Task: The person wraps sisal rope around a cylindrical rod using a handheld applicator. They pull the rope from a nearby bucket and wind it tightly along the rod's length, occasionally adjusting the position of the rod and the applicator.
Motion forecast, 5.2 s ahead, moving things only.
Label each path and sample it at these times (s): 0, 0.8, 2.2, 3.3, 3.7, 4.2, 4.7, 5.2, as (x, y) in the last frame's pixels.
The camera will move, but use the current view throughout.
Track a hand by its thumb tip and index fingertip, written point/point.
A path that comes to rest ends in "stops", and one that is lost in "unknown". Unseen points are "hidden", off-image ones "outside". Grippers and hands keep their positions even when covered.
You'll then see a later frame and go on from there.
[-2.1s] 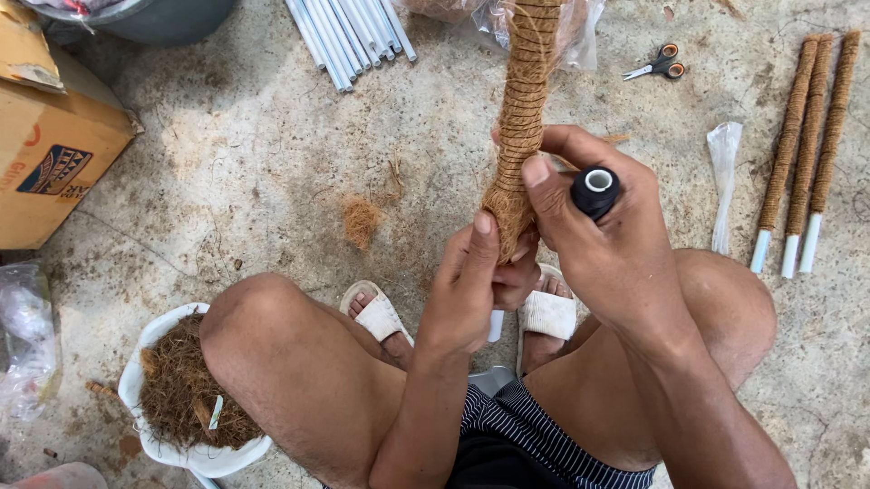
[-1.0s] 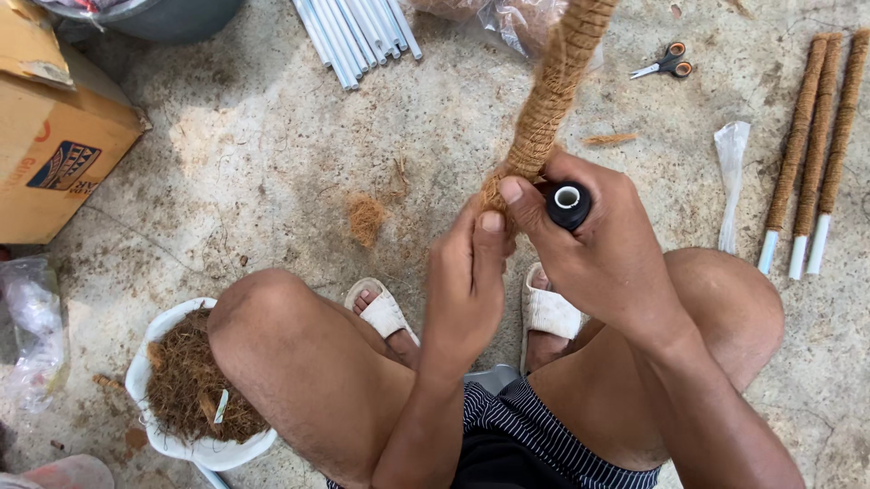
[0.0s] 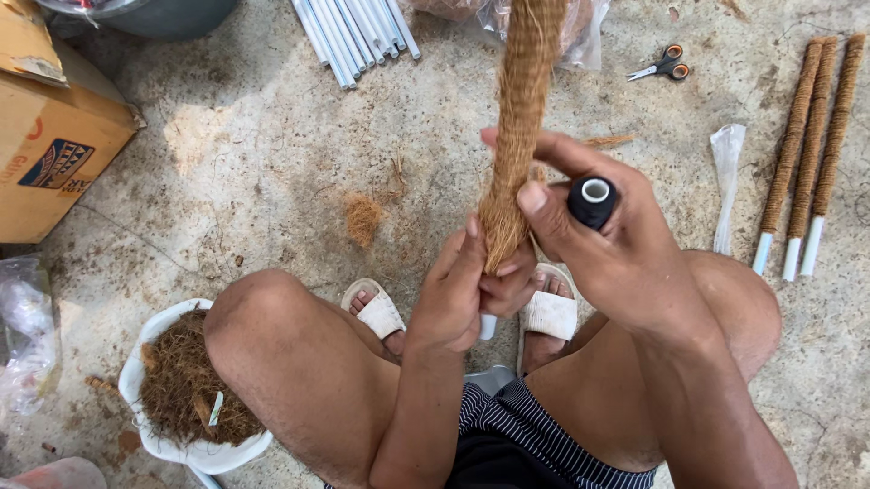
coir fiber wrapped white rod: (518, 129) (541, 114) (542, 120) (522, 133) (564, 150) (558, 107) (533, 114) (549, 133)
black thread spool: (593, 198) (580, 196) (589, 196) (606, 195) (601, 244) (600, 190) (604, 188) (614, 202)
left hand: (462, 217)/(505, 270) (492, 210)/(520, 206) (490, 225)/(527, 210) (469, 218)/(510, 270) (472, 260)/(501, 306) (501, 217)/(522, 201) (484, 206)/(523, 248) (485, 225)/(507, 273)
right hand: (516, 194)/(493, 145) (521, 175)/(500, 161) (526, 169)/(553, 214) (530, 183)/(498, 149) (529, 253)/(533, 255) (533, 168)/(520, 178) (543, 149)/(531, 122) (537, 191)/(502, 170)

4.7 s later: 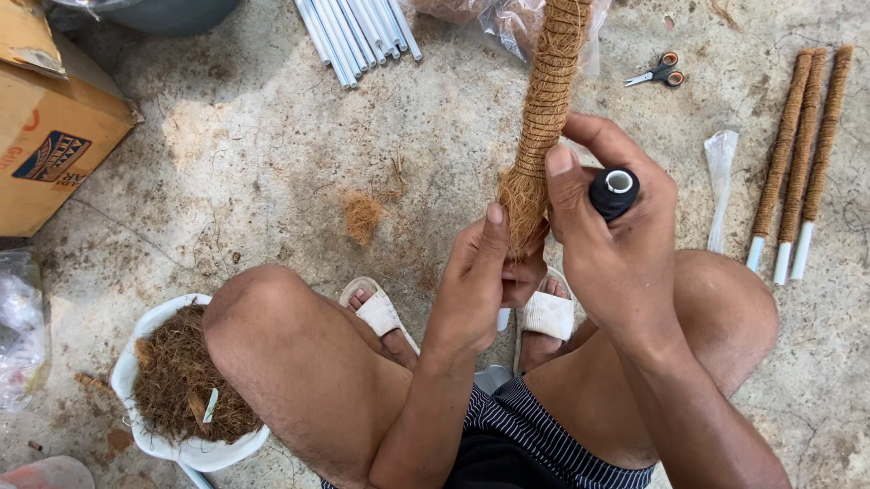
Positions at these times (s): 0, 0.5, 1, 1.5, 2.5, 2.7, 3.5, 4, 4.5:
coir fiber wrapped white rod: (544, 115) (560, 134) (572, 107) (557, 113) (576, 118) (572, 113) (553, 121) (555, 136) (571, 114)
black thread spool: (614, 190) (626, 204) (613, 180) (633, 178) (610, 194) (615, 184) (619, 196) (622, 199) (626, 180)
left hand: (491, 206)/(528, 249) (492, 225)/(513, 273) (538, 212)/(523, 175) (522, 205)/(546, 220) (514, 222)/(546, 221) (521, 200)/(543, 209) (499, 204)/(539, 249) (492, 218)/(532, 265) (518, 209)/(548, 200)
right hand: (556, 150)/(542, 124) (550, 191)/(513, 170) (552, 146)/(533, 168) (570, 139)/(547, 130) (552, 178)/(558, 201) (555, 152)/(529, 161) (548, 170)/(527, 138) (547, 194)/(512, 182) (561, 154)/(535, 155)

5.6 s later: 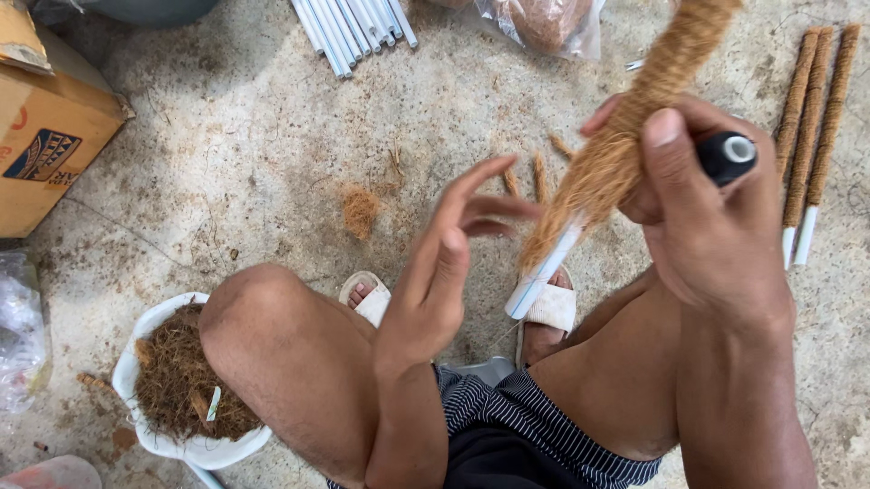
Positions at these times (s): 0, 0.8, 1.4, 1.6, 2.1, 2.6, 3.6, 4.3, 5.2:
coir fiber wrapped white rod: (628, 125) (613, 108) (616, 109) (616, 107) (590, 100) (617, 113) (615, 109) (593, 114) (595, 113)
black thread spool: (727, 156) (689, 161) (693, 161) (689, 164) (647, 177) (695, 158) (684, 174) (650, 194) (655, 186)
left hand: (459, 232)/(514, 179) (535, 254)/(541, 235) (565, 297)/(557, 272) (563, 278)/(541, 254) (549, 213)/(523, 207) (500, 231)/(527, 236) (528, 240)/(530, 234) (532, 226)/(513, 201) (561, 239)/(547, 208)
right hand: (643, 130)/(594, 143) (628, 129)/(569, 143) (629, 129)/(572, 146) (624, 130)/(567, 144) (576, 143)/(539, 150) (632, 126)/(574, 137) (618, 139)/(566, 147) (574, 164)/(553, 177) (580, 152)/(549, 154)

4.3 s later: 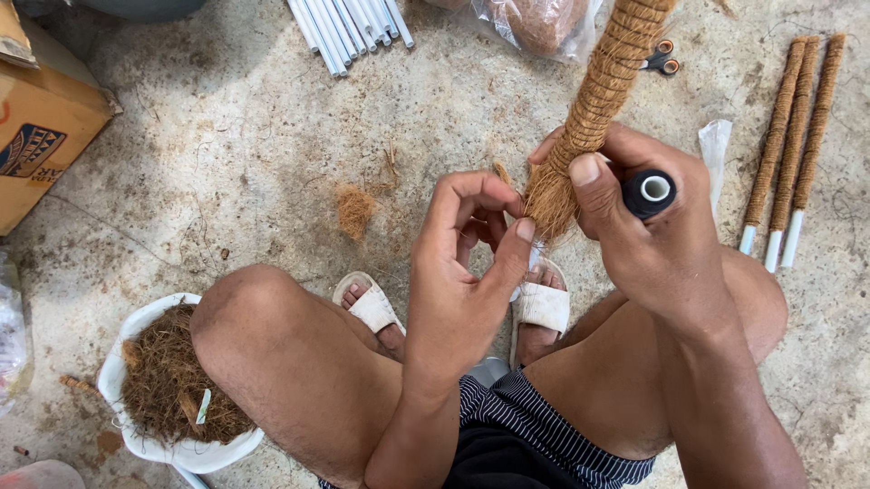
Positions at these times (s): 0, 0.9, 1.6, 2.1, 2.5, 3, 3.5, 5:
coir fiber wrapped white rod: (591, 111) (594, 111) (582, 121) (573, 120) (574, 117) (575, 118) (574, 117) (520, 110)
black thread spool: (648, 193) (653, 184) (641, 196) (631, 198) (632, 198) (634, 197) (628, 197) (607, 187)
left hand: (530, 225)/(511, 199) (559, 237)/(545, 207) (523, 227)/(510, 222) (529, 222)/(506, 208) (522, 219)/(517, 210) (524, 206)/(509, 186) (528, 211)/(510, 212) (503, 179)/(535, 198)
right hand: (573, 162)/(551, 175) (579, 150)/(547, 152) (565, 167)/(537, 166) (560, 169)/(578, 213) (557, 170)/(550, 196) (557, 173)/(534, 178) (558, 169)/(532, 172) (550, 142)/(545, 105)

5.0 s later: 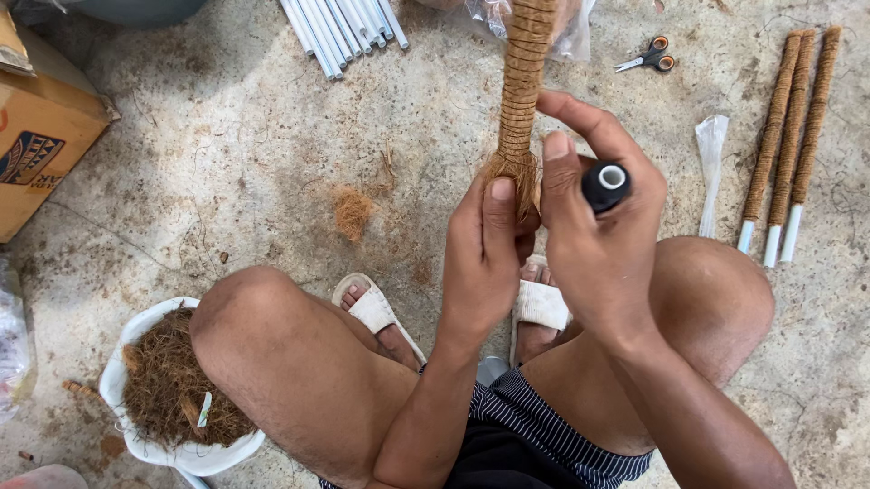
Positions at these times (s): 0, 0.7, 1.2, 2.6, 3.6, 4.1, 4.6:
coir fiber wrapped white rod: (518, 109) (535, 130) (546, 131) (558, 137) (534, 120) (550, 134) (559, 107)
black thread spool: (606, 185) (613, 203) (599, 222) (613, 212) (615, 180) (607, 204) (607, 179)
left hand: (502, 178)/(534, 196) (470, 218)/(520, 265) (477, 222)/(529, 254) (483, 228)/(514, 274) (494, 205)/(526, 250) (492, 217)/(523, 266) (518, 185)/(529, 187)
right hand: (549, 141)/(544, 103) (541, 200)/(505, 175) (528, 235)/(521, 241) (541, 226)/(527, 218) (547, 151)/(527, 126) (529, 203)/(557, 236) (550, 146)/(529, 142)

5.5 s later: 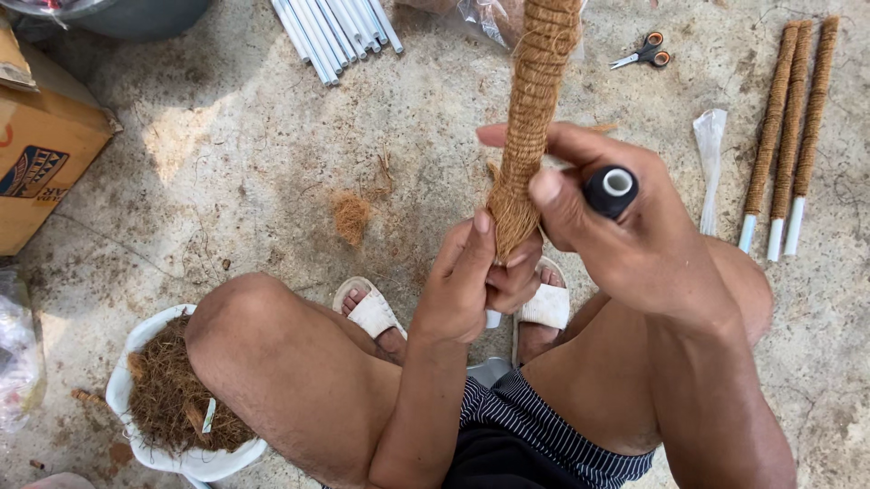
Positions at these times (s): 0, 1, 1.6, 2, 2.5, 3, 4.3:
coir fiber wrapped white rod: (526, 129) (527, 110) (538, 124) (539, 131) (526, 108) (537, 118) (534, 116)
black thread spool: (610, 190) (609, 181) (627, 185) (605, 215) (597, 183) (617, 185) (620, 186)
left hand: (476, 210)/(520, 259) (502, 200)/(538, 216) (478, 219)/(516, 267) (478, 227)/(515, 277) (504, 191)/(536, 209) (487, 215)/(522, 256) (490, 207)/(532, 244)
right hand: (533, 179)/(495, 150) (549, 142)/(534, 110) (539, 173)/(505, 152) (524, 208)/(524, 224) (543, 152)/(526, 134) (541, 154)/(511, 135) (549, 145)/(537, 122)

